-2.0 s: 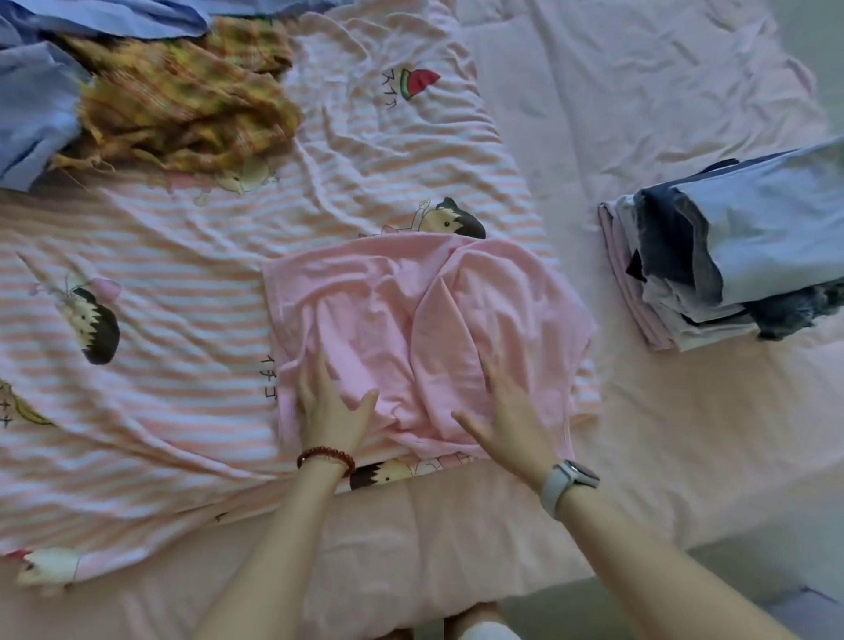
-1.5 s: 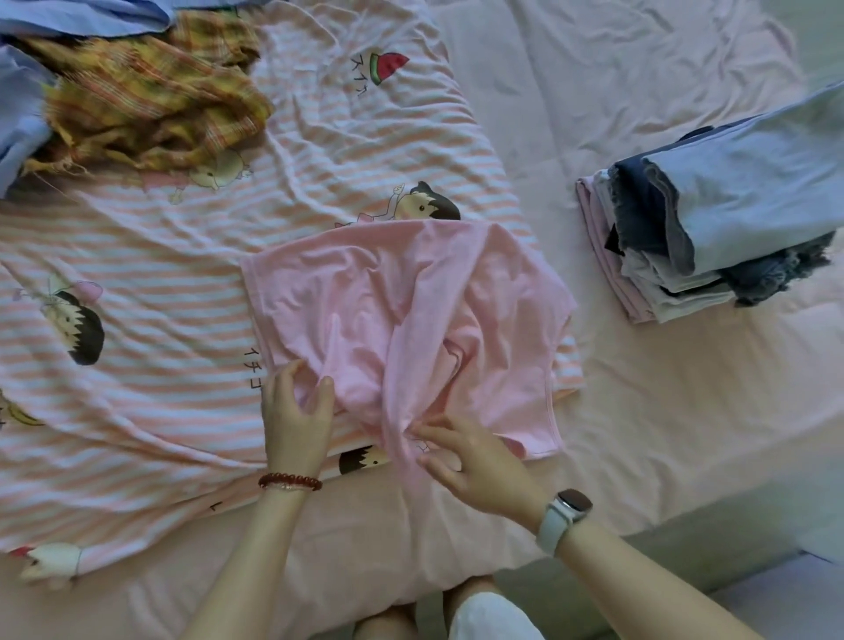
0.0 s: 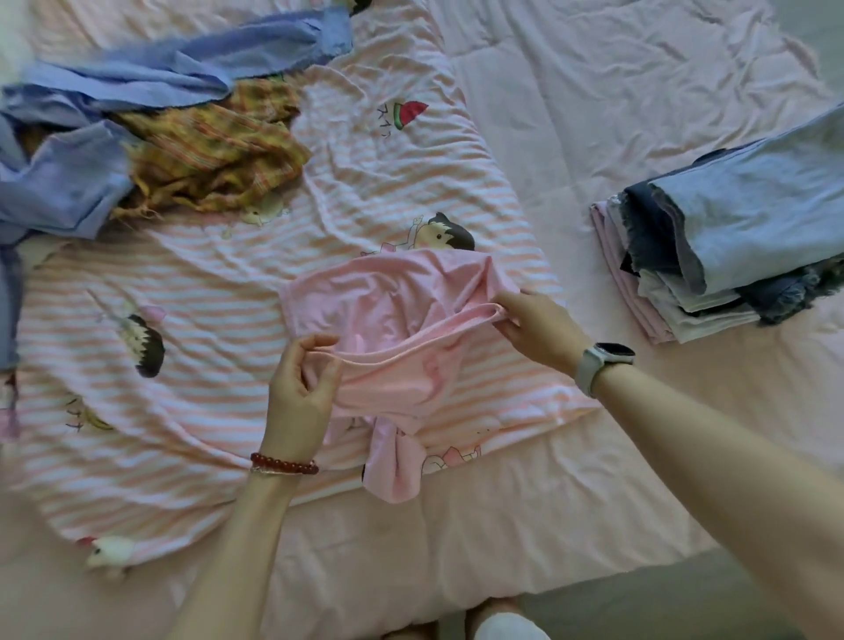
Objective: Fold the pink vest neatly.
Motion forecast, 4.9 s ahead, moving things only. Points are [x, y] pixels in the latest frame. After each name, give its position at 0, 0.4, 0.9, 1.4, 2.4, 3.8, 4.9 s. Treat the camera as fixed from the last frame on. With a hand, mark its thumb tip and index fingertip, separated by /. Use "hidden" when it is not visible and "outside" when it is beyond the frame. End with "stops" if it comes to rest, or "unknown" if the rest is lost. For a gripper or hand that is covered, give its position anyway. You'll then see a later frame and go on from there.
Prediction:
pink vest: [396, 350] [319, 448] hidden hidden hidden [388, 330] [399, 353]
left hand: [346, 355]/[338, 337] [80, 334]/[64, 346] unknown
right hand: [497, 315]/[497, 314] [542, 306]/[532, 330] unknown

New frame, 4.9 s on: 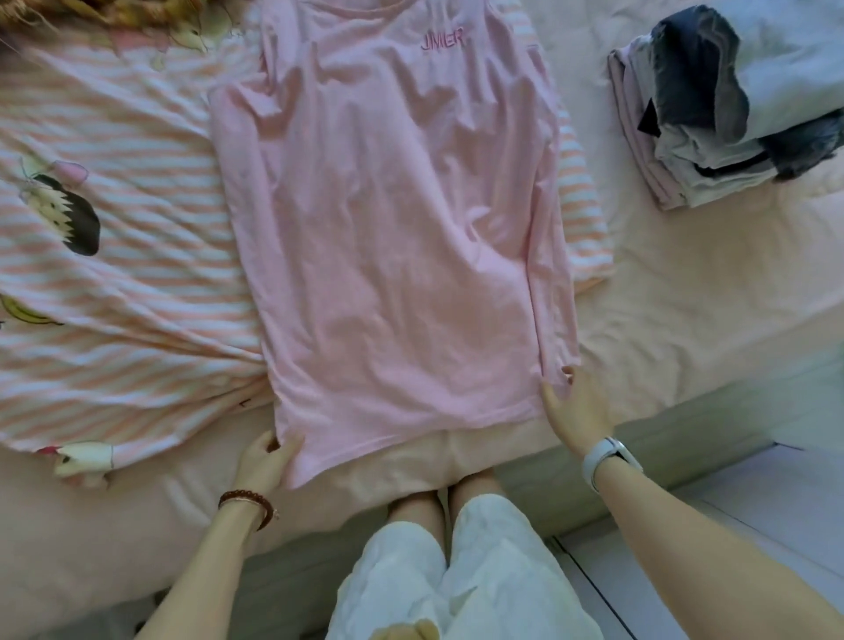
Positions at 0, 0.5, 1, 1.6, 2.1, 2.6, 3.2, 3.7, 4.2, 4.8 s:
pink vest: [402, 224] [414, 232] [446, 271] [436, 229] [388, 106] [385, 118] [382, 111] [381, 90] hidden [379, 191]
left hand: [301, 434]/[297, 434] [278, 450]/[261, 442] [299, 524]/[286, 522] [198, 338]/[196, 352] outside [210, 135]/[195, 138] [230, 224]/[237, 225] [127, 149]/[125, 147] unknown
right hand: [543, 378]/[564, 370] [636, 384]/[626, 384] [668, 442]/[658, 432] [683, 254]/[682, 238] outside [559, 50]/[561, 38] [569, 168]/[569, 168] [659, 68]/[669, 63] unknown

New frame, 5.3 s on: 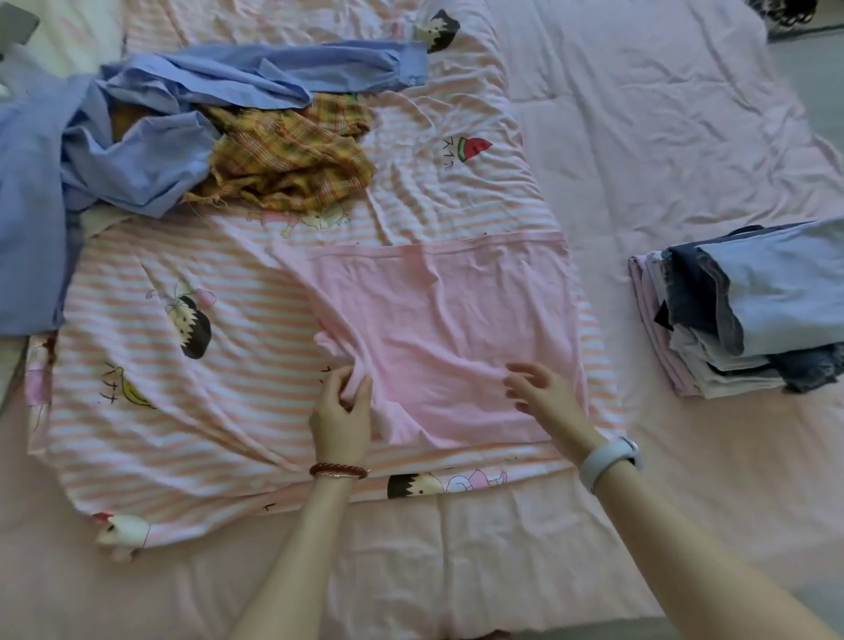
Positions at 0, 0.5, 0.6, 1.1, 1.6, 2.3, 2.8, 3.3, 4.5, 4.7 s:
pink vest: [455, 343] [433, 338] [428, 338] [431, 327] [414, 386] [395, 381] [401, 375] [401, 364] [349, 388] [315, 371]
left hand: [363, 378]/[357, 370] [279, 373]/[279, 368] [264, 377]/[259, 366] [304, 434]/[296, 390] [146, 385]/[147, 370] [242, 295]/[231, 312] [253, 283]/[253, 305] [253, 283]/[243, 301] [294, 332]/[317, 320] [223, 305]/[249, 289]
right hand: [508, 379]/[503, 367] [415, 439]/[407, 402] [461, 442]/[449, 414] [559, 377]/[555, 365] [686, 329]/[663, 310] [522, 256]/[523, 229] [517, 278]/[521, 285] [522, 257]/[532, 272] [419, 277]/[373, 264] [404, 279]/[376, 270]

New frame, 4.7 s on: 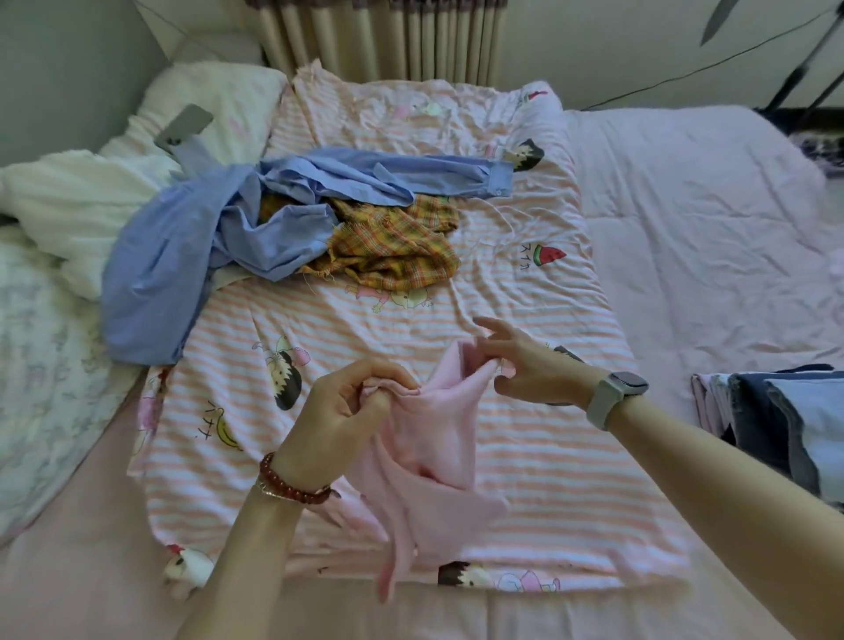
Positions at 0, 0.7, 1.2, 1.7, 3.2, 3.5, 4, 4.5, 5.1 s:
pink vest: [429, 455] [473, 318] [502, 519] [472, 378] [465, 431] [465, 431] [567, 539] outside outside
left hand: [385, 395]/[414, 390] [224, 243]/[245, 220] [348, 306]/[373, 307] [405, 277]/[411, 276] [395, 404]/[387, 396] [409, 406]/[398, 398] [489, 509]/[474, 490] outside outside/[831, 394]
right hand: [499, 378]/[474, 365] [703, 215]/[693, 193] [639, 345]/[649, 351] [563, 305]/[548, 299] [541, 423]/[544, 416] [531, 423]/[528, 427] [654, 531]/[655, 541] outside outside

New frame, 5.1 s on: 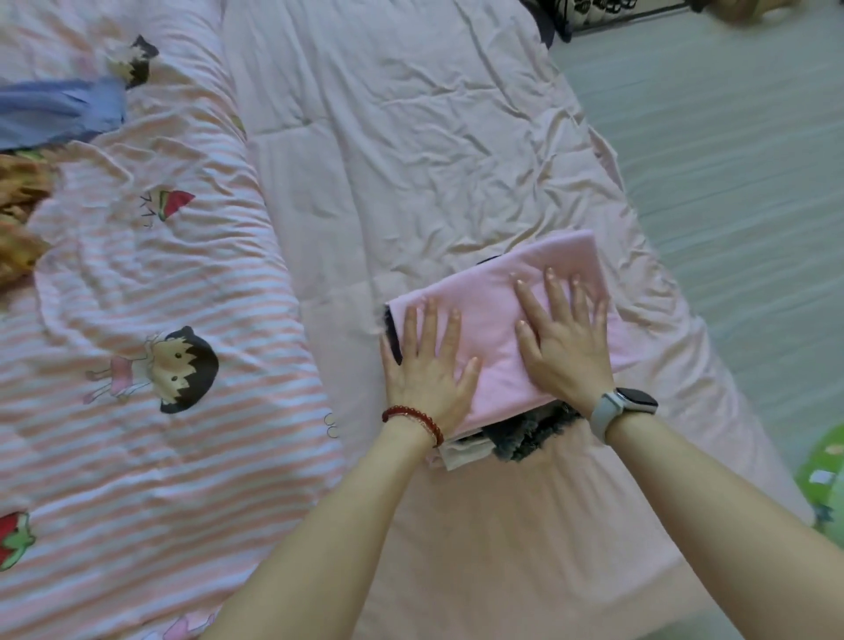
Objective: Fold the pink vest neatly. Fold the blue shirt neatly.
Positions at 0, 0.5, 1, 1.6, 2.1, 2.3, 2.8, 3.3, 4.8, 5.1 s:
pink vest: [501, 330] [533, 329] stops
blue shirt: [55, 112] [55, 112] [55, 112] [55, 112] outside outside outside [31, 405] [134, 573] [124, 570]
left hand: [473, 355]/[452, 304] [71, 572]/[44, 518] outside outside outside outside outside outside outside/[149, 634] outside
right hand: [521, 322]/[522, 276] [214, 517]/[215, 470] outside outside outside outside outside outside outside outside

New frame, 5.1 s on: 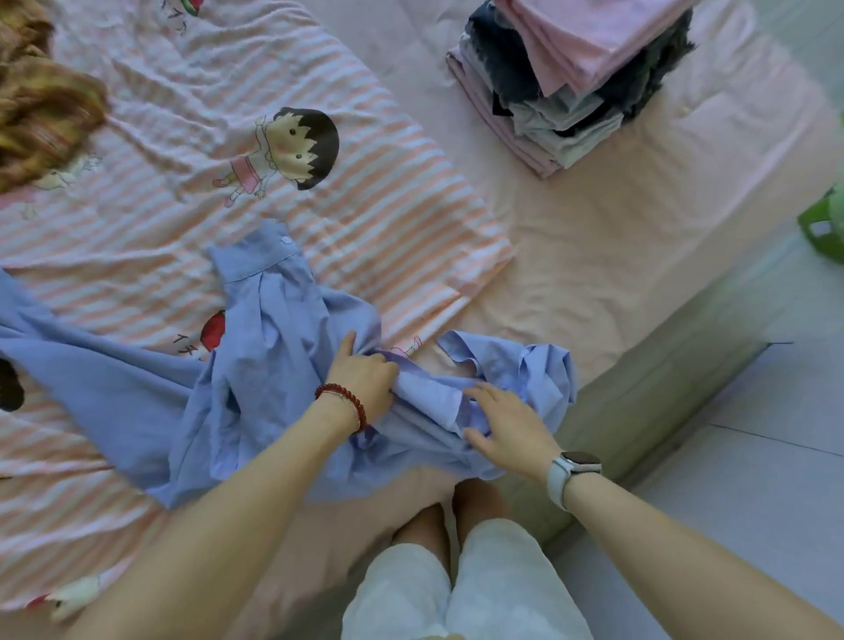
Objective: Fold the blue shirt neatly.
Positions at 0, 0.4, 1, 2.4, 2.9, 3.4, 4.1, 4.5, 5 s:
blue shirt: [297, 389] [363, 399] outside [349, 317] [352, 325] [330, 344] [319, 359] [341, 432] [397, 545]
left hand: [378, 374]/[383, 372] [352, 281]/[362, 277] unknown
right hand: [464, 426]/[461, 392] [497, 283]/[488, 279] unknown

